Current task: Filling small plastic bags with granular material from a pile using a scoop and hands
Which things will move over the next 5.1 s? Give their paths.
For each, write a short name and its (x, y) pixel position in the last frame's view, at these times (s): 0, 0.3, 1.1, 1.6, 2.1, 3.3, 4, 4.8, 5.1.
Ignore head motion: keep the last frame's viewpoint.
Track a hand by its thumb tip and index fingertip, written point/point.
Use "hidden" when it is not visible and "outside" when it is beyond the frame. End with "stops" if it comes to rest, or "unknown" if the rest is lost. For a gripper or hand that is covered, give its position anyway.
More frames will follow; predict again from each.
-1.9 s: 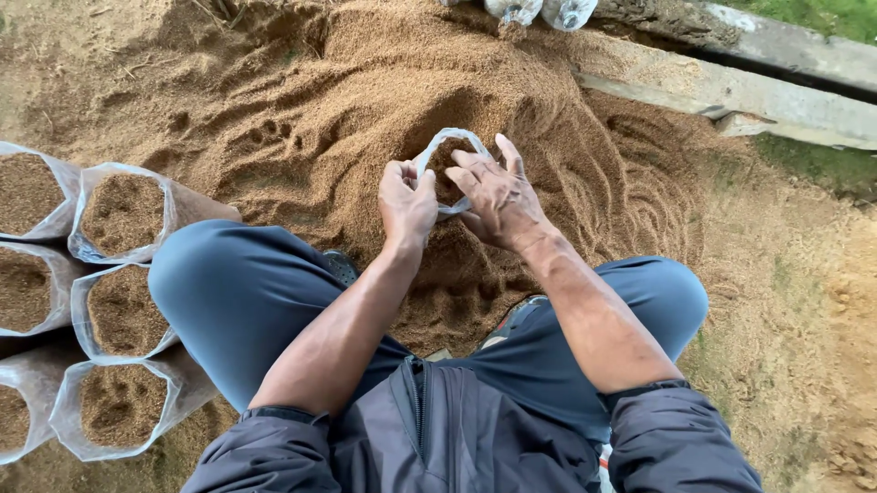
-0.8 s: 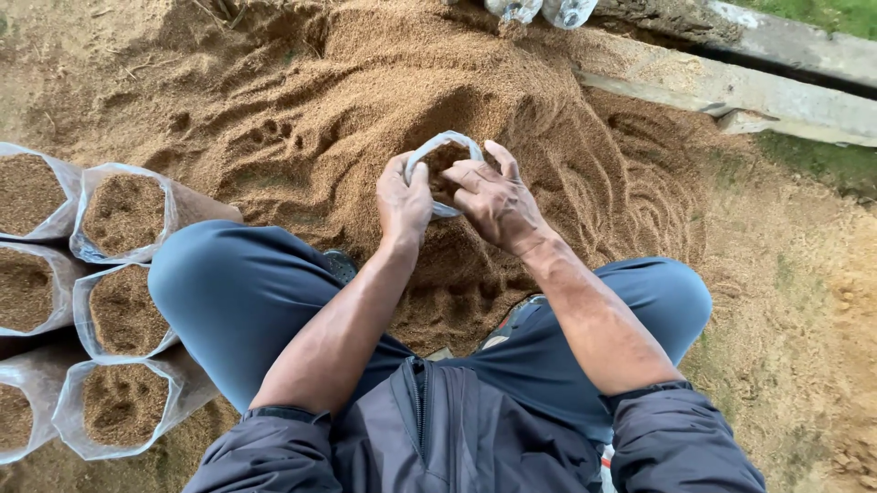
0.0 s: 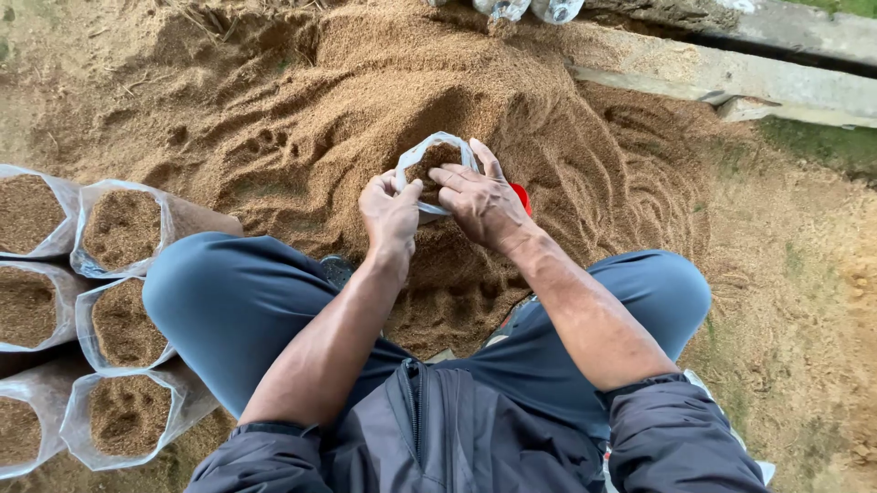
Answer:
left hand: (416, 189)/(408, 190) (408, 178)/(403, 176) (395, 165)/(402, 153) (390, 152)/(396, 136) (408, 188)/(390, 163) (396, 168)/(396, 154) (399, 174)/(400, 159) (387, 165)/(392, 152) (390, 144)/(393, 132)
right hand: (448, 195)/(447, 202) (456, 189)/(458, 197) (422, 206)/(433, 206) (436, 204)/(444, 202) (441, 196)/(444, 198) (430, 217)/(442, 176) (424, 181)/(445, 179) (436, 233)/(447, 199) (420, 206)/(434, 199)

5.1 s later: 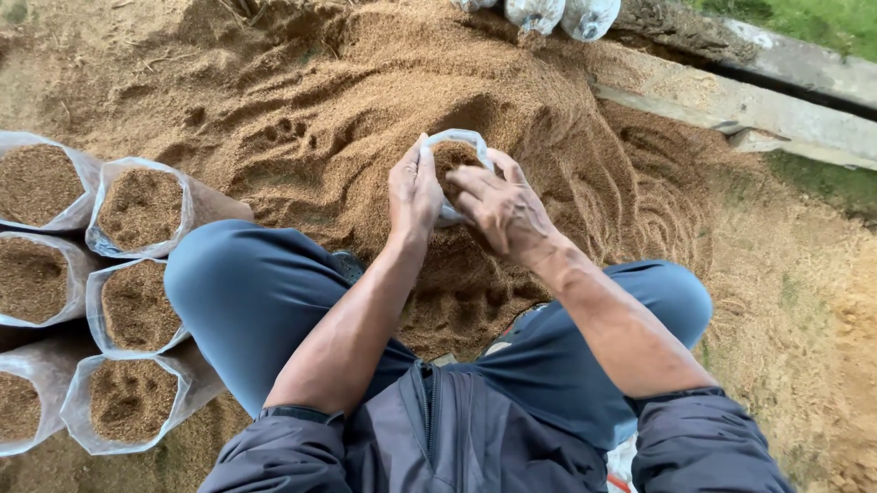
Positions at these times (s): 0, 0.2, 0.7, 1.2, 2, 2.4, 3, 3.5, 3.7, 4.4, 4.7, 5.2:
clear plastic bag of brown granules: (452, 171) (457, 171) (461, 174) (458, 171) (459, 176) (461, 177) (465, 173) (465, 171) (468, 168) (485, 165) stops
red plastic scoop: (538, 211) (538, 211) (538, 211) (538, 211) (538, 211) (538, 211) (581, 190) (548, 163) (542, 182) (566, 141) (512, 140) (554, 140)
left hand: (422, 147)/(424, 134) (424, 146)/(427, 132) (428, 158)/(430, 145) (427, 191)/(413, 139) (419, 166)/(417, 152) (422, 163)/(414, 147) (434, 164)/(414, 154) (425, 167)/(414, 155) (430, 161)/(419, 148) (454, 151)/(435, 136) (457, 152)/(436, 136) (449, 157)/(435, 140)
right hand: (447, 211)/(460, 205) (466, 227)/(446, 175) (455, 212)/(461, 209) (471, 194)/(474, 200) (452, 224)/(463, 199) (532, 186)/(546, 191) (589, 206)/(590, 204) (539, 182)/(556, 169) (539, 193)/(550, 188) (579, 161)/(582, 152) (518, 163)/(556, 134) (571, 169)/(590, 163)

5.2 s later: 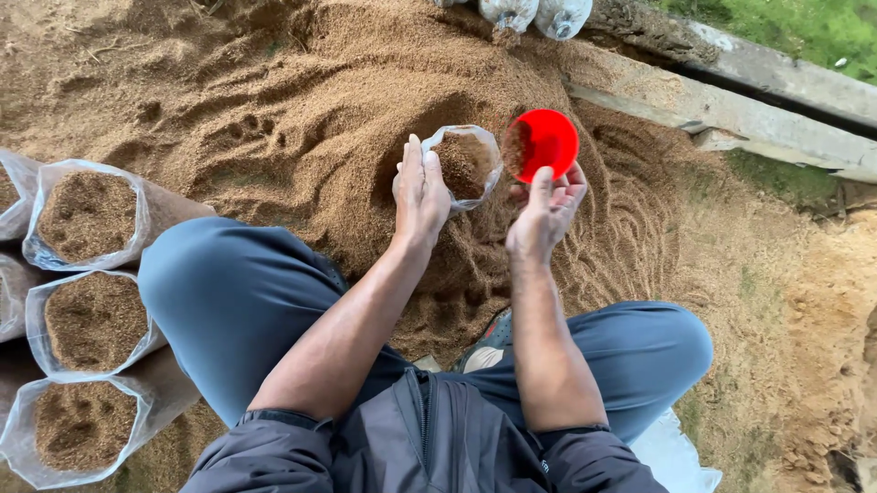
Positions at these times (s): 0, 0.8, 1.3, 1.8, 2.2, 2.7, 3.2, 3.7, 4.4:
clear plastic bag of brown granules: (462, 167) (460, 172) (458, 170) (446, 168) (447, 170) (438, 166) (434, 171) (438, 173) (440, 178)
red plastic scoop: (541, 147) (547, 226) stops
left hand: (427, 158)/(412, 140) (425, 155)/(427, 145) (420, 145)/(434, 142) (412, 146)/(418, 128) (408, 134)/(408, 111) (424, 177)/(386, 145) (396, 165)/(388, 137) (411, 146)/(406, 129) (415, 146)/(398, 121)
right hand: (551, 170)/(568, 164) (522, 157)/(503, 166) (495, 167)/(493, 151) (431, 236)/(429, 170) (450, 202)/(457, 203) (435, 213)/(434, 181) (432, 215)/(423, 172) (436, 230)/(416, 178) (420, 233)/(429, 184)

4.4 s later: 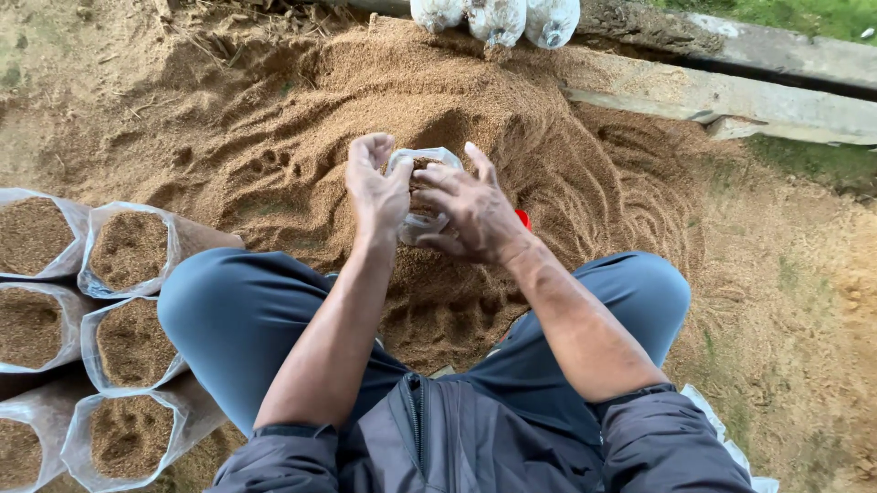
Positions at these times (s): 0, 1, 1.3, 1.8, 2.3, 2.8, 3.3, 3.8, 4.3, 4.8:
clear plastic bag of brown granules: (426, 189) (428, 184) (426, 186) (426, 185) (428, 185) (432, 182) (436, 172) (440, 170) stops
red plastic scoop: (522, 220) (522, 220) (522, 220) (522, 220) (522, 220) (522, 220) (495, 212) (496, 202) (513, 127) (449, 156)
left hand: (401, 161)/(383, 140) (389, 162)/(394, 148) (388, 162)/(391, 149) (389, 161)/(392, 148) (407, 176)/(390, 184) (403, 181)/(393, 186) (400, 168)/(395, 164) (407, 162)/(386, 147) (405, 149)/(390, 141) (407, 149)/(395, 143)
right hand: (411, 241)/(418, 196) (461, 147)/(453, 139) (450, 212)/(449, 199) (411, 245)/(419, 197) (433, 206)/(432, 208) (514, 175)/(533, 164) (504, 217)/(514, 215) (511, 203)/(511, 197) (557, 139)/(552, 120) (463, 191)/(471, 154)

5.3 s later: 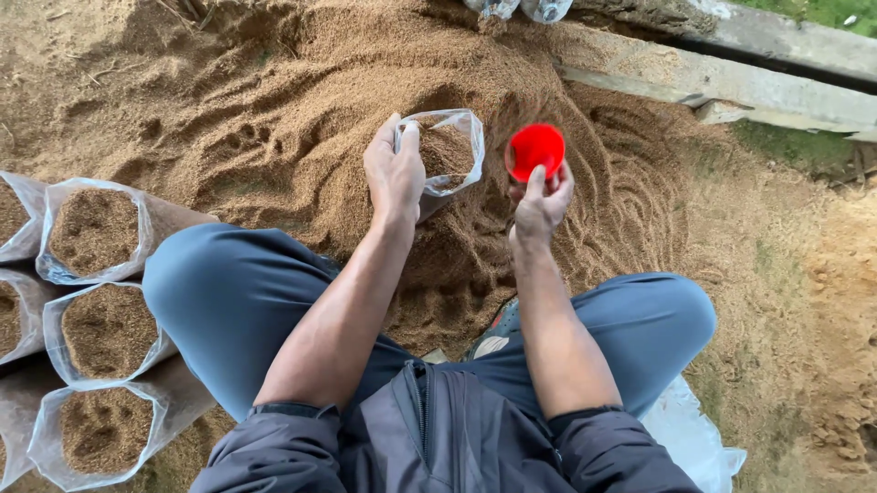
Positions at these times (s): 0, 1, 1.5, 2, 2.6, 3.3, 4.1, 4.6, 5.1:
clear plastic bag of brown granules: (443, 156) (439, 167) (434, 163) (422, 161) (422, 162) (427, 156) stops
red plastic scoop: (536, 153) (496, 212) (496, 212) (496, 212) (496, 212) (496, 212) (544, 191) (518, 188) (495, 191)
left hand: (406, 131)/(399, 118) (427, 132)/(419, 128) (412, 115)/(412, 114) (408, 116)/(407, 113) (406, 116)/(407, 111) (419, 122)/(403, 113) (486, 187)/(467, 170) (427, 157)/(408, 123) (440, 177)/(419, 163)
right hand: (542, 168)/(562, 159) (494, 148)/(492, 135) (485, 135)/(481, 128) (419, 191)/(432, 193) (442, 197)/(441, 193) (516, 116)/(514, 112) (552, 202)/(560, 198) (519, 199)/(524, 188) (493, 191)/(499, 188)

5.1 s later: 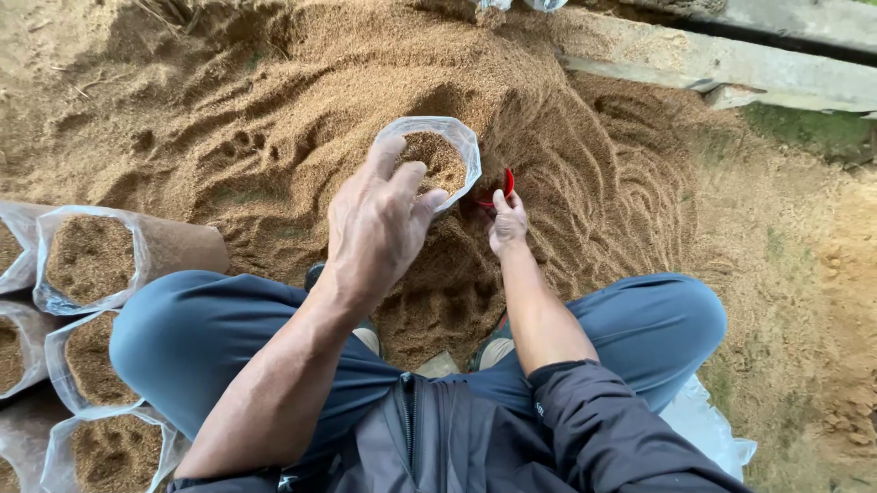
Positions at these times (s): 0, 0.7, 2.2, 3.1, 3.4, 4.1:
red plastic scoop: (500, 189) (539, 110) (508, 260) (532, 159) (511, 129) (538, 122)
left hand: (444, 191)/(422, 176) (410, 175)/(405, 169) (452, 214)/(437, 186) (484, 212)/(445, 169) (387, 154)/(408, 135) (484, 198)/(451, 159)
right hand: (498, 188)/(504, 185) (558, 125)/(551, 111) (507, 253)/(523, 251) (552, 165)/(547, 162) (537, 139)/(537, 123) (562, 150)/(553, 135)

